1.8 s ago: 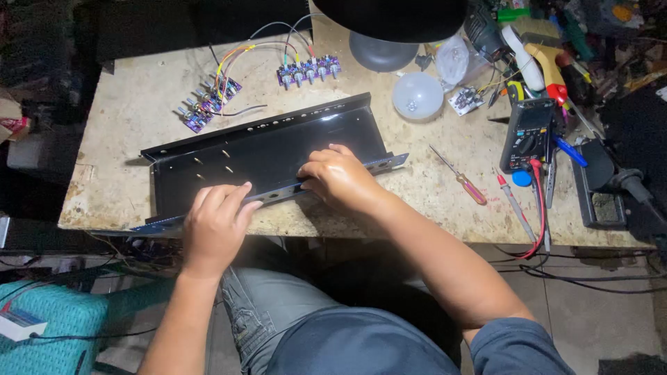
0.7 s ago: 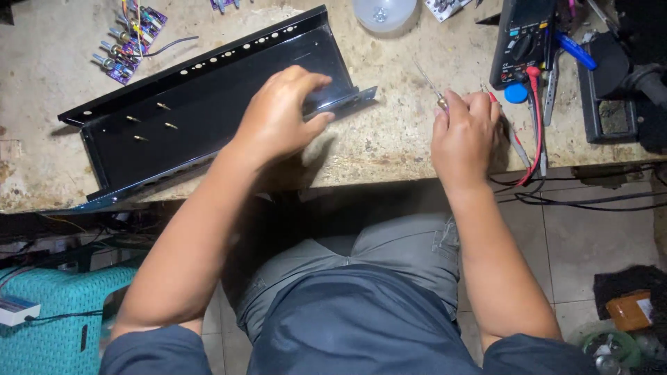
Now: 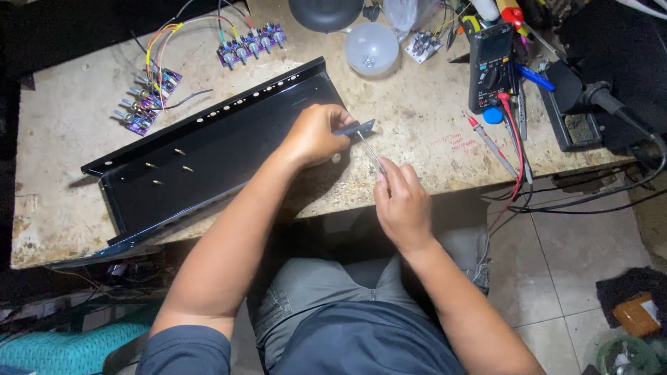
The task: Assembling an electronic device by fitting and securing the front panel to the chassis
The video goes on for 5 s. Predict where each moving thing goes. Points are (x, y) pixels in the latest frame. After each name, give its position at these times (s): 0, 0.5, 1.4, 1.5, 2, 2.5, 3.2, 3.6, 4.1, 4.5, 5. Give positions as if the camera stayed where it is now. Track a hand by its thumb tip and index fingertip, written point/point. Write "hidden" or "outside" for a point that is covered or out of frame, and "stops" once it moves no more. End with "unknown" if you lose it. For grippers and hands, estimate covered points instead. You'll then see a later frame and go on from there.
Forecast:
right hand: (380, 178)/(380, 159) (381, 174)/(380, 159) (375, 170)/(380, 163) (377, 168)/(377, 162) (376, 168)/(370, 153) (378, 167)/(369, 156) (373, 159)/(368, 151) (378, 174)/(376, 158) (375, 187)/(373, 169) stops

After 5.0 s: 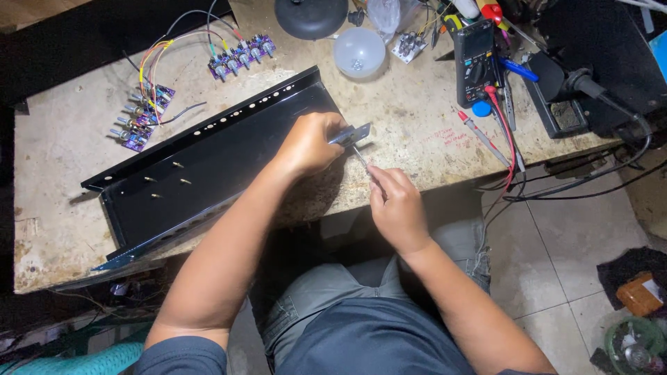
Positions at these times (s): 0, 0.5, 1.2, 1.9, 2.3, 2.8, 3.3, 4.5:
black metal chassis with front panel: (219, 170) (219, 170) (216, 167) (212, 165) (211, 166) (256, 164) (273, 165) (250, 194)
screwdriver with red and amber handle: (369, 172) (369, 170) (371, 168) (365, 153) (366, 159) (402, 189) (402, 225) (213, 313)
left hand: (338, 149)/(346, 131) (339, 150)/(347, 132) (338, 143)/(344, 124) (338, 135)/(342, 116) (337, 136)/(340, 118) (373, 142)/(385, 129) (376, 139)/(389, 132) (179, 262)/(182, 250)
right hand: (374, 185)/(368, 168) (374, 185)/(369, 167) (377, 171)/(372, 163) (371, 167)/(365, 153) (369, 161)/(363, 153) (402, 201)/(402, 182) (400, 230)/(394, 213) (213, 323)/(215, 313)

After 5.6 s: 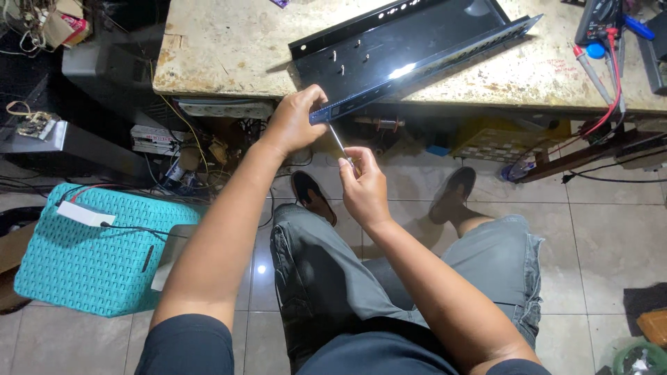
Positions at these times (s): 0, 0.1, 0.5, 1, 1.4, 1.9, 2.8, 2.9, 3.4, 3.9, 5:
screwdriver with red and amber handle: (345, 156) (345, 156) (346, 155) (344, 153) (341, 153) (339, 143) (342, 146) (347, 147) stops
left hand: (321, 127)/(324, 105) (321, 127)/(323, 106) (321, 126)/(323, 107) (320, 124)/(323, 108) (322, 125)/(325, 107) (324, 126)/(329, 104) (329, 127)/(330, 107) (335, 130)/(333, 110) (335, 121)/(332, 110) stops
right hand: (344, 162)/(345, 150) (343, 162)/(345, 150) (344, 162)/(345, 150) (344, 153)/(342, 144) (342, 151)/(336, 148) (342, 154)/(339, 142) (340, 150)/(333, 138) (349, 157)/(342, 140) (344, 157)/(343, 137) (345, 161)/(349, 131) (347, 148)/(354, 140)

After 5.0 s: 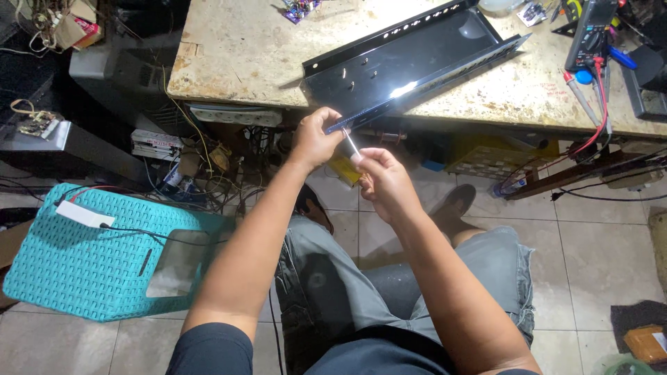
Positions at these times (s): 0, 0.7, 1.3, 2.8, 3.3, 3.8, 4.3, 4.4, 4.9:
black metal chassis with front panel: (404, 69) (404, 68) (402, 68) (397, 53) (397, 46) (395, 51) (392, 51) (391, 51) (397, 51)
screwdriver with red and amber handle: (357, 155) (358, 152) (356, 146) (545, 88) (539, 71) (533, 55) stops
left hand: (344, 133)/(342, 123) (345, 133)/(343, 121) (345, 134)/(342, 123) (316, 100)/(310, 72) (401, 87)/(398, 69) (399, 86)/(399, 73) (394, 96)/(396, 78) (381, 99)/(385, 81) (379, 85)/(391, 83)
right hand: (356, 157)/(362, 150) (361, 161)/(357, 146) (362, 157)/(353, 143) (544, 95)/(542, 77) (509, 48)/(517, 27) (452, 74)/(452, 64) (447, 84)/(449, 71) (444, 80)/(448, 71) (455, 77)/(449, 78)

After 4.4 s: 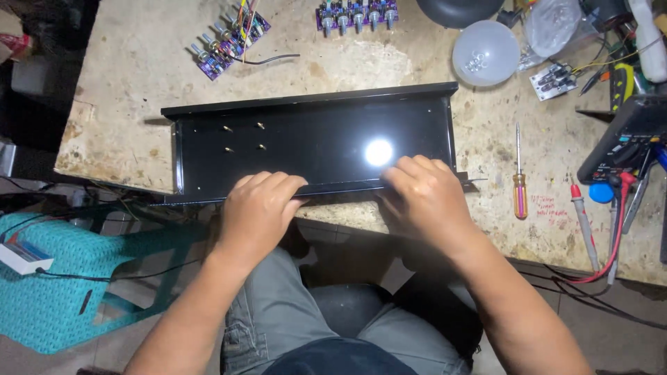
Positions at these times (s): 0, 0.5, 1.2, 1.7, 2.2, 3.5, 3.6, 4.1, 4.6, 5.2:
black metal chassis with front panel: (315, 146) (315, 155) (310, 156) (309, 167) (318, 176) (314, 182) (313, 178) (323, 179) (331, 176) (323, 173)
left hand: (298, 205)/(303, 184) (286, 200)/(302, 199) (287, 201)/(298, 202) (291, 209)/(298, 210) (292, 207)/(301, 210) (298, 207)/(299, 207) (299, 207)/(301, 207) (285, 202)/(291, 208) (281, 211)/(289, 209) (279, 212)/(286, 208)
right hand: (380, 195)/(386, 184) (390, 199)/(384, 196) (336, 208)/(334, 199) (334, 221)/(335, 212) (350, 207)/(345, 214) (382, 225)/(390, 218) (382, 225)/(392, 218) (379, 232)/(395, 216) (405, 224)/(410, 224) (391, 221)/(398, 208)

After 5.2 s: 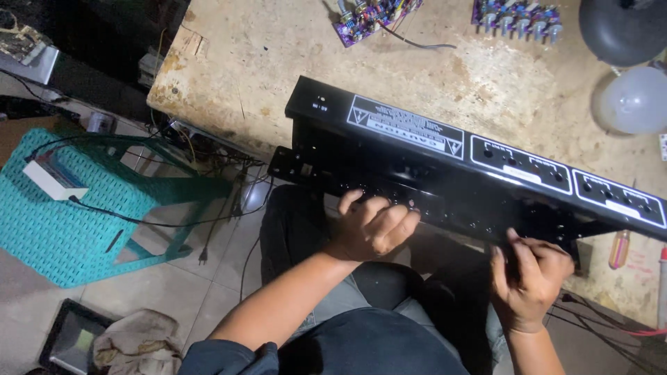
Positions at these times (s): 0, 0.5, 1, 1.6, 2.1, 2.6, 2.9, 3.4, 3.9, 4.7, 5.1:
black metal chassis with front panel: (448, 182) (459, 186) (458, 186) (440, 196) (439, 187) (448, 185) (440, 193) (437, 203) (446, 175) (458, 169) (472, 174)
left hand: (408, 216)/(415, 213) (414, 215)/(407, 230) (406, 210)/(412, 219) (414, 226)/(409, 224) (405, 224)/(404, 218) (398, 217)/(396, 215) (391, 212)/(385, 221) (393, 220)/(379, 222) (400, 202)/(404, 212) (414, 212)/(428, 208) (450, 227)/(457, 222)
right hand: (496, 245)/(511, 235) (535, 268)/(546, 257) (537, 268)/(566, 268) (531, 265)/(557, 267) (544, 277)/(565, 271) (537, 270)/(559, 272) (546, 272)/(559, 272) (554, 276)/(554, 272) (550, 269)/(564, 267) (578, 262)/(586, 254) (504, 249)/(515, 240)

